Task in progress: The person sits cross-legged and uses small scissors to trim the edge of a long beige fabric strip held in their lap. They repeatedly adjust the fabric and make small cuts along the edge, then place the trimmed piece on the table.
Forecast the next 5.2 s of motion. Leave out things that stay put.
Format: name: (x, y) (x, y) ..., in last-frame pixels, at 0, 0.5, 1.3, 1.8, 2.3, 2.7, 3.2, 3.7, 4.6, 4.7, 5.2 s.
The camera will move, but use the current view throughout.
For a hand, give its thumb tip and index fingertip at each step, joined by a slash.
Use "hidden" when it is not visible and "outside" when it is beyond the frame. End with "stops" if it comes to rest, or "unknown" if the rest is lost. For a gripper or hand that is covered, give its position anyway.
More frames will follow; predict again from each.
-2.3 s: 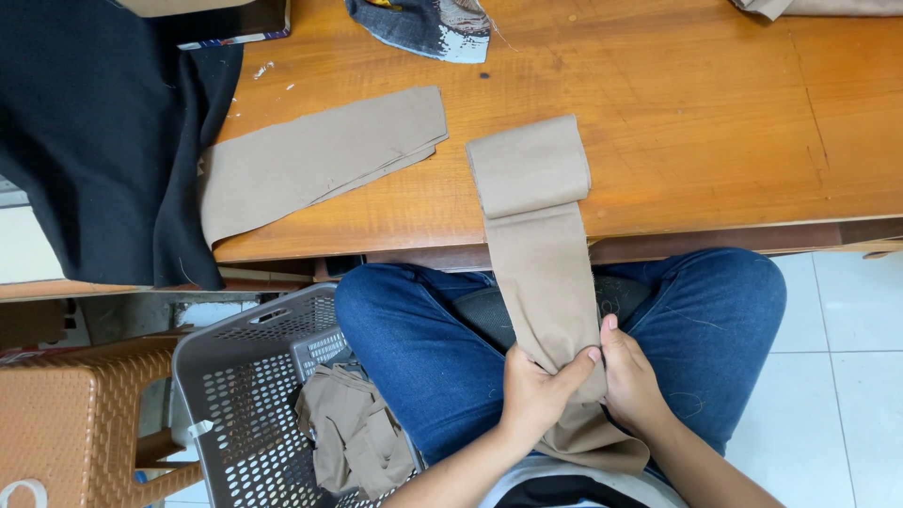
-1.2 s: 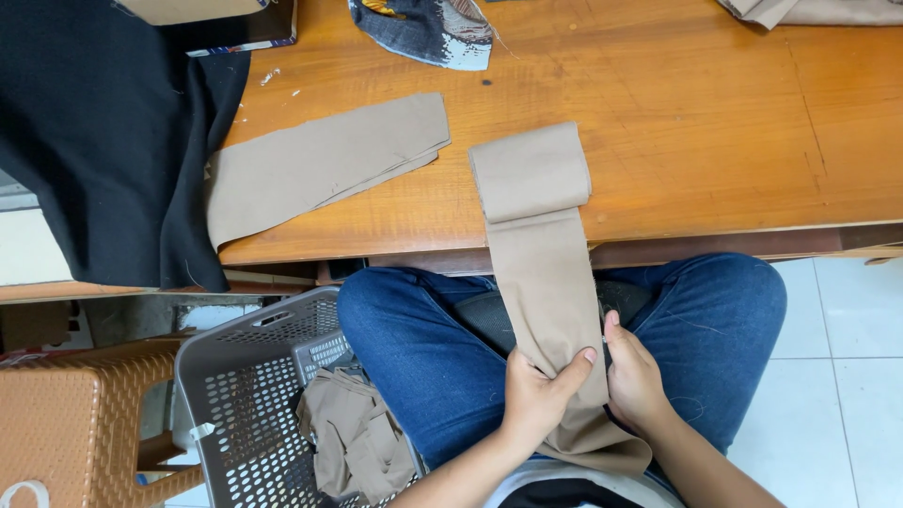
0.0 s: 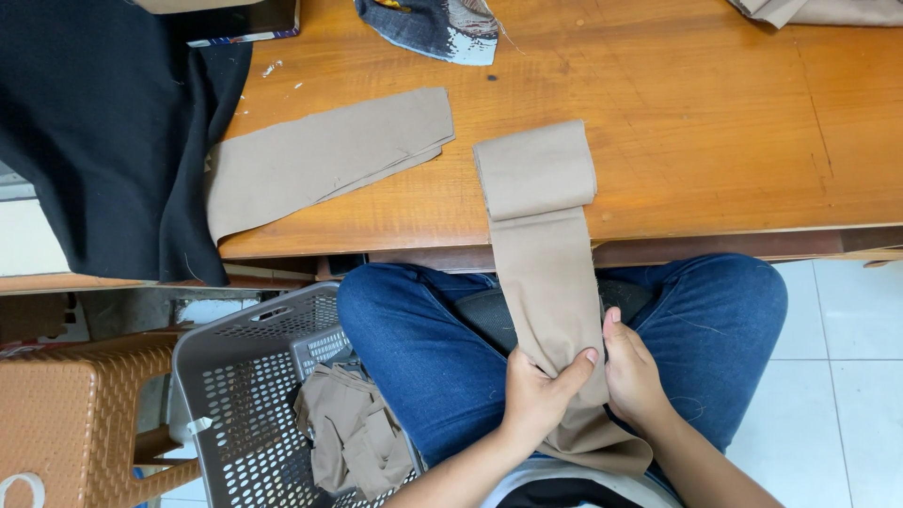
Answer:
long beige fabric strip: (547, 285) (548, 284) (548, 285) (555, 286) (548, 242) (574, 189) (570, 199) stops
small black scissors: hidden hidden (615, 342) (625, 375) (638, 114) (701, 297) (634, 384) (642, 369) (632, 361) stops
left hand: (590, 352)/(583, 332) (592, 353)/(585, 333) (571, 345)/(579, 329) (582, 316)/(581, 289) (581, 314)/(578, 290) (604, 329)/(600, 307) (626, 347)/(620, 325) (630, 324)/(614, 310) (627, 326)/(609, 312) stops
right hand: (613, 308)/(570, 312) (613, 308)/(565, 307) (587, 349)/(594, 357) (588, 373)/(606, 388) (627, 95)/(655, 123) (707, 283)/(673, 300) (646, 354)/(601, 376) (646, 336)/(631, 384) (636, 331)/(626, 380) stops

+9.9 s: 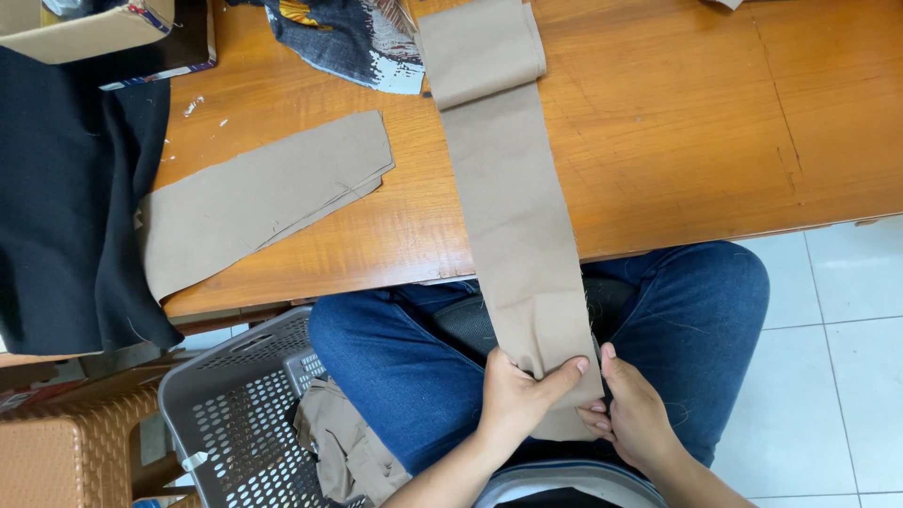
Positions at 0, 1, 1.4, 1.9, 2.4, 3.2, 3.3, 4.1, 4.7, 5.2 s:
right hand: (604, 342)/(603, 409) (605, 343)/(604, 405) (603, 338)/(591, 399) (602, 337)/(590, 396) (603, 336)/(587, 392) (608, 333)/(561, 365) (607, 331)/(559, 359) (606, 324)/(553, 331) stops

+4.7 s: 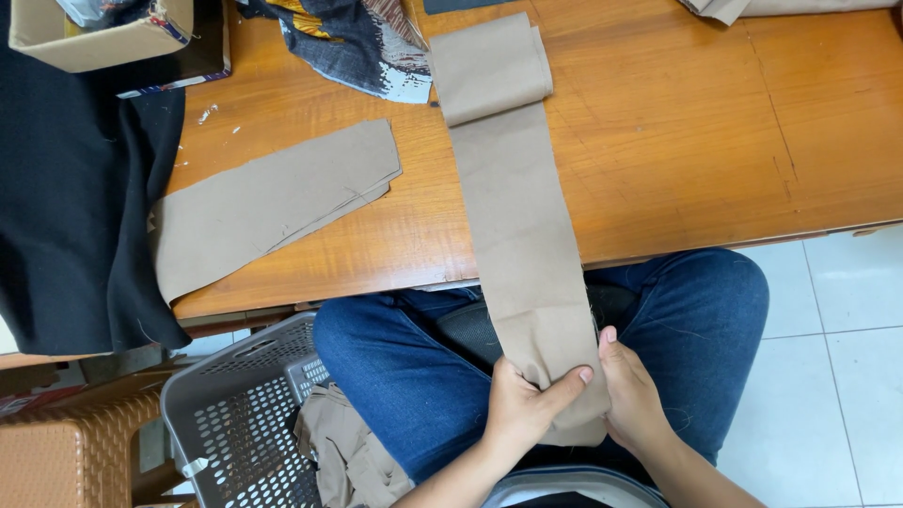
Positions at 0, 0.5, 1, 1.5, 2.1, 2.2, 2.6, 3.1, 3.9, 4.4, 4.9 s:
long beige fabric strip: (525, 240) (525, 241) (525, 242) (526, 243) (525, 243) (525, 243) (524, 244) (525, 243) (524, 263) (514, 241) (493, 190)
small black scissors: hidden hidden hidden hidden hidden hidden hidden hidden (607, 401) (596, 245) (654, 237)
left hand: (586, 370)/(573, 339) (587, 371)/(575, 339) (588, 372)/(575, 339) (589, 373)/(576, 339) (587, 375)/(576, 339) (587, 374)/(576, 339) (588, 376)/(577, 339) (588, 375)/(577, 340) (509, 338)/(528, 313) unknown
right hand: (608, 328)/(555, 331) (607, 329)/(554, 333) (608, 328)/(559, 336) (610, 328)/(558, 335) (605, 321)/(552, 327) (606, 321)/(553, 328) (606, 321)/(554, 325) (604, 313)/(551, 322) (568, 403)/(583, 409) (567, 251)/(579, 290) (662, 202)/(637, 238)

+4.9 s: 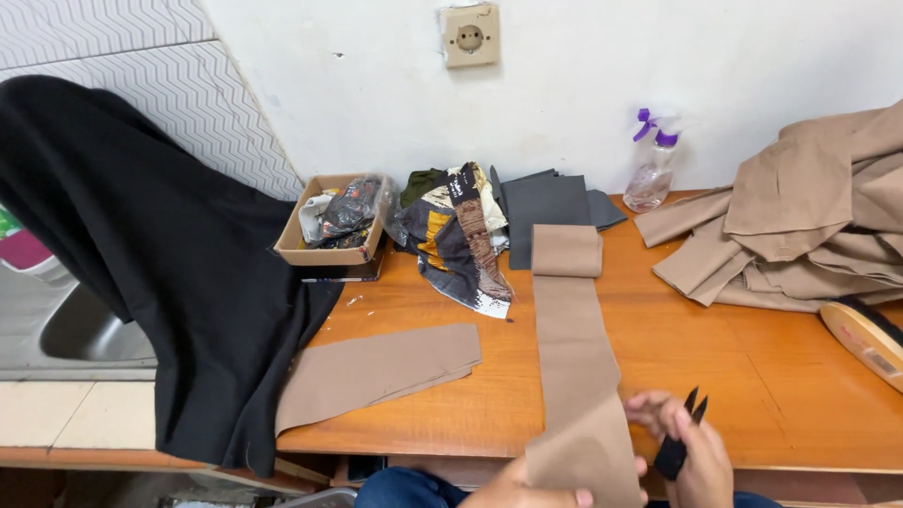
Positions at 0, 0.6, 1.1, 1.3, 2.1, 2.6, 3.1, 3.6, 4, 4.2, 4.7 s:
long beige fabric strip: (576, 370) (584, 339) (561, 291) (540, 297) (546, 288) (549, 293) (545, 275) stops
small black scissors: (679, 439) (664, 412) (605, 282) (593, 285) (604, 275) (589, 283) (590, 284) (580, 302) (582, 307) (578, 304) (576, 299)
left hand: (592, 493)/(622, 434) (581, 298)/(600, 282) (516, 259)/(524, 246) (493, 242)/(516, 240) (491, 254)/(535, 246) (533, 266)/(543, 260) (554, 272)/(547, 253) (553, 272)/(546, 256) (554, 272)/(543, 257) stops
right hand: (680, 411)/(666, 438) (626, 414)/(663, 427) (581, 315)/(607, 294) (566, 310)/(595, 296) (566, 285)/(597, 290) (555, 300)/(585, 294) (570, 291)/(587, 301) (579, 282)/(549, 297) (580, 290)/(556, 304) (578, 288)/(553, 308) (575, 281)/(549, 306)

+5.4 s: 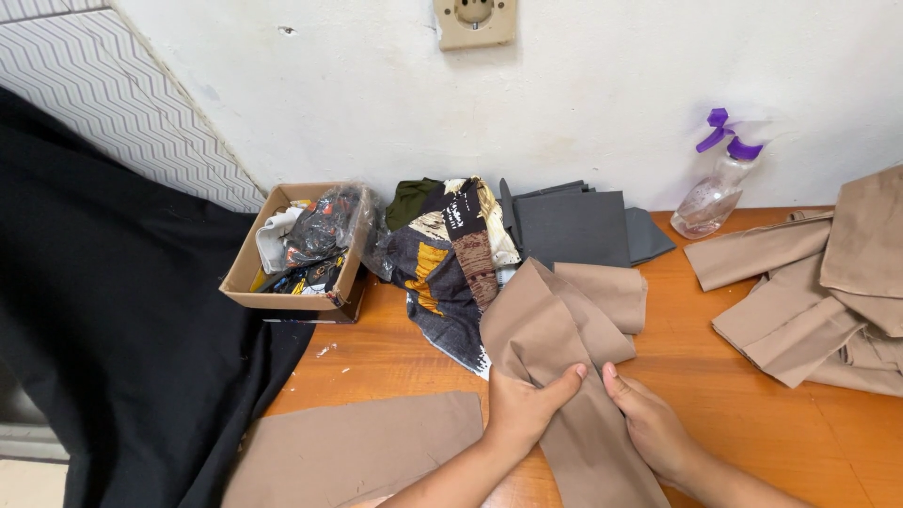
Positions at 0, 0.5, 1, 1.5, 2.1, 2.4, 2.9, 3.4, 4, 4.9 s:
small black scissors: (608, 385) (612, 389) (616, 392) (616, 392) (618, 393) (617, 392) (637, 363) (640, 356) (643, 359) (615, 394)
left hand: (580, 366)/(559, 343) (580, 365)/(563, 341) (589, 369)/(567, 343) (597, 375)/(582, 351) (598, 378)/(581, 349) (592, 370)/(573, 348) (594, 372)/(570, 349) (578, 361)/(561, 336) (589, 375)/(568, 339) (582, 364)/(554, 325)
right hand: (607, 364)/(571, 392) (609, 363)/(574, 391) (612, 360)/(577, 385) (616, 360)/(577, 388) (615, 355)/(574, 387) (614, 358)/(581, 392) (605, 364)/(606, 382) (608, 357)/(606, 370) (612, 352)/(615, 372) (606, 362)/(609, 407)

